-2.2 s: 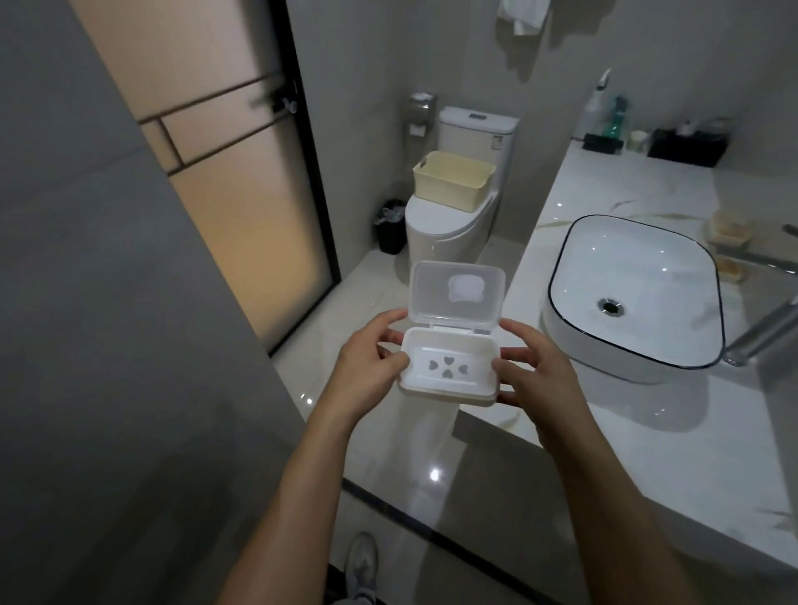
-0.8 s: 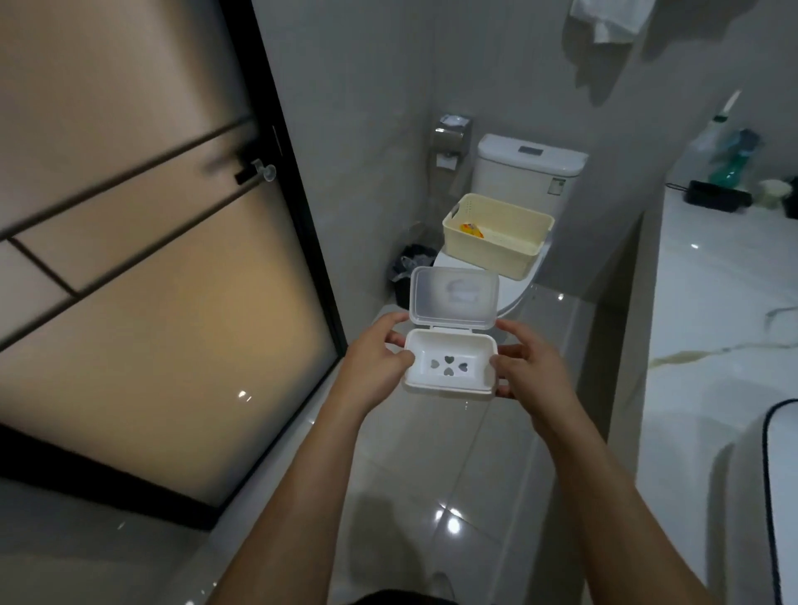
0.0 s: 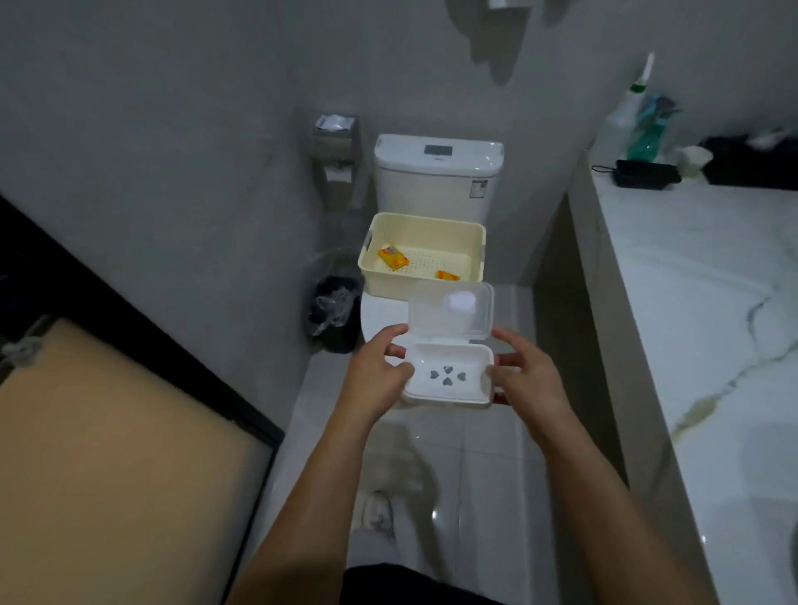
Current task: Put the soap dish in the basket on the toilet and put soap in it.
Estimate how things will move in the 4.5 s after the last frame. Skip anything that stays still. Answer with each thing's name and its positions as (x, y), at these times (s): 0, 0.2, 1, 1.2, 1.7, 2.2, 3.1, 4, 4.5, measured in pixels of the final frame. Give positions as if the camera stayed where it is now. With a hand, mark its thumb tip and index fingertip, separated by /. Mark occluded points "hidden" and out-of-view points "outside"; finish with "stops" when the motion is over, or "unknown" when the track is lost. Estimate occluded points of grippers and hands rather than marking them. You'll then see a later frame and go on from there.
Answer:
white soap dish with clear lid: (449, 367) (434, 336) (430, 342) stops
left hand: (403, 369)/(409, 328) (393, 331)/(400, 296) (404, 332)/(409, 319) (403, 331)/(407, 320) (399, 330)/(405, 319) (402, 328)/(406, 316) (427, 268)/(432, 260) (422, 277)/(420, 276) (425, 276)/(422, 276)
right hand: (492, 374)/(490, 332) (463, 337)/(470, 304) (452, 341)/(447, 331) (449, 341)/(446, 330) (446, 342)/(444, 331) (444, 337)/(444, 327) (458, 268)/(457, 265) (450, 272)/(452, 272) (446, 281)/(444, 280)

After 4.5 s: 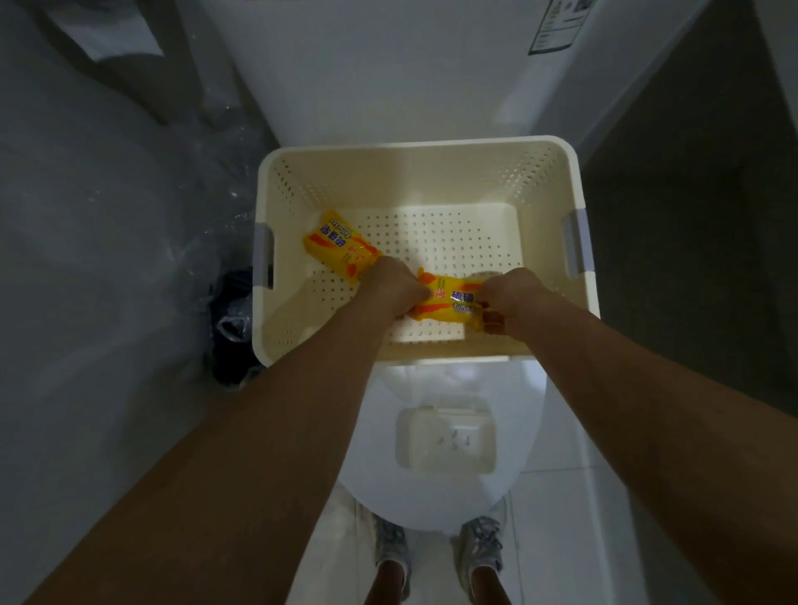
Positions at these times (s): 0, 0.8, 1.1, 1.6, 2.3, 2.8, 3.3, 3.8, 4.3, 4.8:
white soap dish with clear lid: (451, 438) (451, 438) (451, 438) (451, 438) (451, 438) (456, 434) (457, 440) (455, 435) (506, 438) hidden
soap bar in yellow wrapper: (451, 299) (538, 408) (506, 468) (462, 455) (457, 457) (461, 459) (461, 459) (458, 449) (519, 462) hidden
left hand: (428, 294)/(420, 292) (486, 394)/(465, 378) (462, 451)/(451, 446) (422, 442)/(421, 434) (421, 437)/(416, 421) (420, 412)/(413, 369) (409, 447)/(408, 423) (424, 447)/(411, 433) (475, 472)/(456, 440) unknown
right hand: (479, 298)/(476, 299) (568, 406)/(588, 386) (532, 462)/(553, 462) (482, 454)/(489, 431) (489, 462)/(485, 433) (506, 422)/(511, 369) (524, 457)/(505, 437) (484, 463)/(497, 442) (553, 483)/(576, 457) unknown

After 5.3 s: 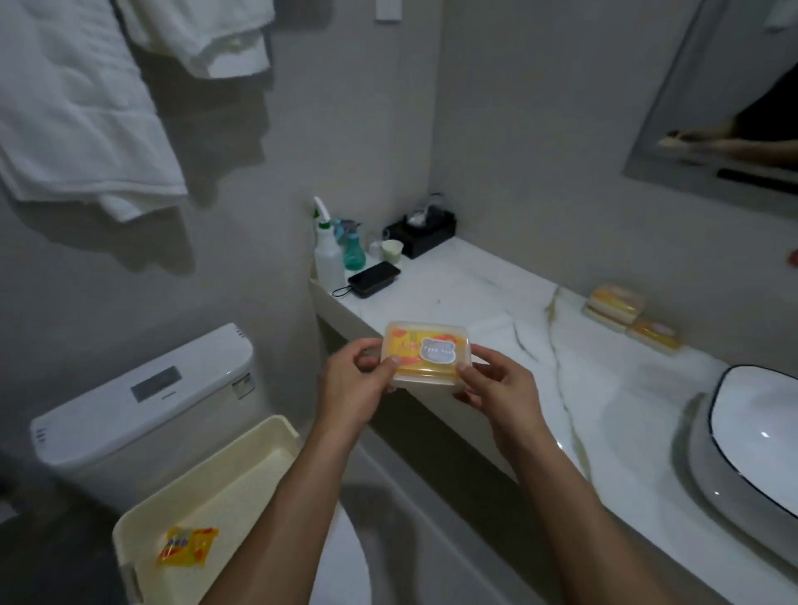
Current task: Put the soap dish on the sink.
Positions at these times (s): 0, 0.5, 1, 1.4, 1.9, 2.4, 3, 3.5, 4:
white soap dish with clear lid: (426, 353) (591, 322) (684, 318) (684, 318) (671, 327) (665, 325) stops
soap bar in yellow wrapper: (426, 351) (596, 318) (688, 314) (686, 314) (673, 324) (667, 323) stops
left hand: (395, 360)/(385, 345) (572, 315)/(565, 306) (661, 307)/(663, 298) (662, 302)/(658, 296) (652, 315)/(648, 312) (648, 315)/(647, 315) (615, 309)/(615, 295) (610, 308)/(611, 288) (605, 311)/(592, 304)
right hand: (459, 365)/(465, 346) (627, 338)/(631, 332) (712, 337)/(720, 334) (705, 334)/(706, 331) (695, 340)/(688, 338) (688, 339)/(685, 337) (670, 332)/(687, 333) (668, 327)/(689, 332) (668, 329)/(669, 343)

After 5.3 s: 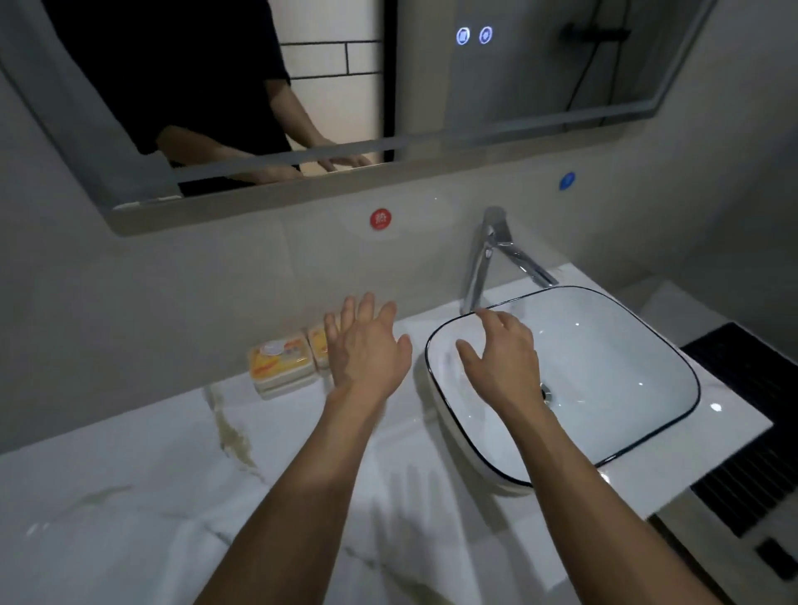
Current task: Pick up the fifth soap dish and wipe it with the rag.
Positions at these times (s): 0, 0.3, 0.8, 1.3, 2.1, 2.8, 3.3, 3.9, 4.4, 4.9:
left hand: (403, 331)/(390, 297) (518, 328)/(505, 288) outside outside outside outside outside outside outside outside
right hand: (464, 340)/(480, 310) (587, 358)/(611, 324) outside outside outside outside outside outside outside outside

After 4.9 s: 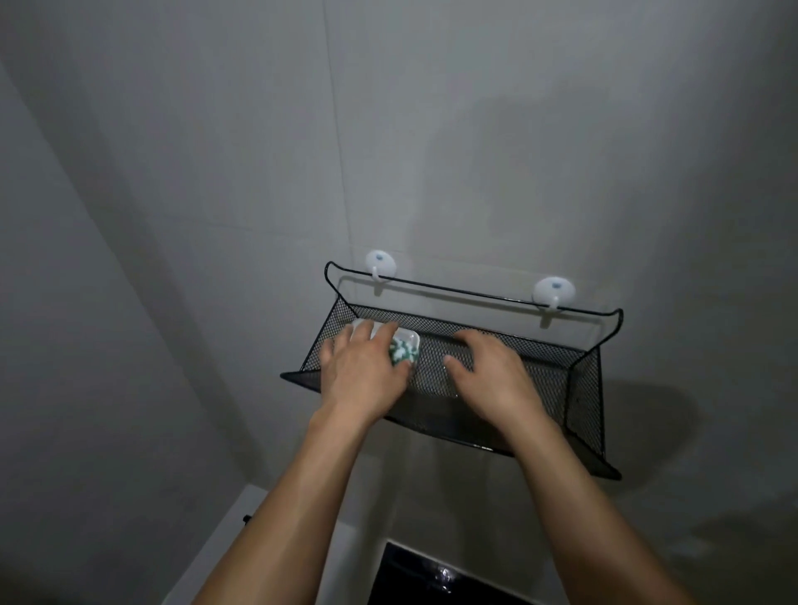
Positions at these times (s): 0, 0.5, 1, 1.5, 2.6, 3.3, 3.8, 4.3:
white soap dish with clear lid: (389, 338) (389, 338) (384, 350) (402, 344) (461, 356) (482, 316) (474, 336) (482, 320)
green and white striped rag: (399, 352) (394, 366) (371, 359) (382, 323) (415, 341) (426, 327) (452, 328) (441, 341)
left hand: (408, 357)/(392, 317) (384, 369)/(390, 348) (349, 339)/(359, 327) (374, 289)/(383, 274) (439, 320)/(455, 306) (434, 291)/(440, 272) (467, 303)/(498, 284) (441, 299)/(444, 283)
right hand: (443, 356)/(456, 333) (418, 357)/(417, 362) (396, 356)/(409, 353) (406, 347)/(417, 338) (485, 364)/(487, 346) (507, 327)/(502, 323) (488, 331)/(490, 326) (504, 324)/(507, 323)

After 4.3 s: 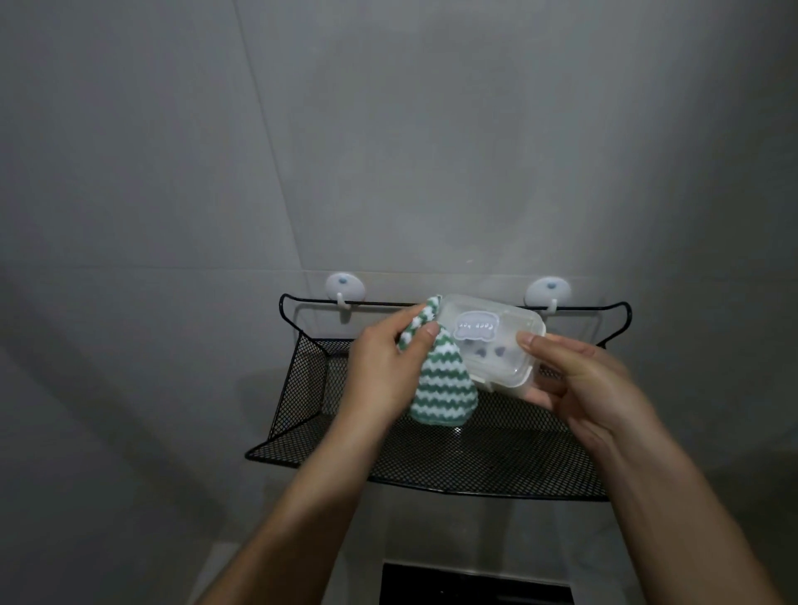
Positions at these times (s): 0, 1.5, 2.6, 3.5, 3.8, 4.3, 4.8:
white soap dish with clear lid: (487, 343) (544, 342) (504, 342) (503, 335) (489, 356) (504, 369) (496, 357)
green and white striped rag: (438, 371) (470, 389) (449, 348) (437, 354) (420, 368) (467, 327) (441, 360)
left hand: (432, 323)/(428, 302) (464, 341)/(483, 309) (456, 356)/(456, 302) (455, 342)/(435, 301) (424, 331)/(434, 302) (489, 366)/(529, 311) (452, 337)/(463, 301)
right hand: (517, 346)/(513, 340) (569, 329)/(571, 325) (531, 342)/(536, 321) (526, 337)/(532, 316) (518, 356)/(525, 323) (508, 363)/(517, 330) (525, 364)/(530, 321)

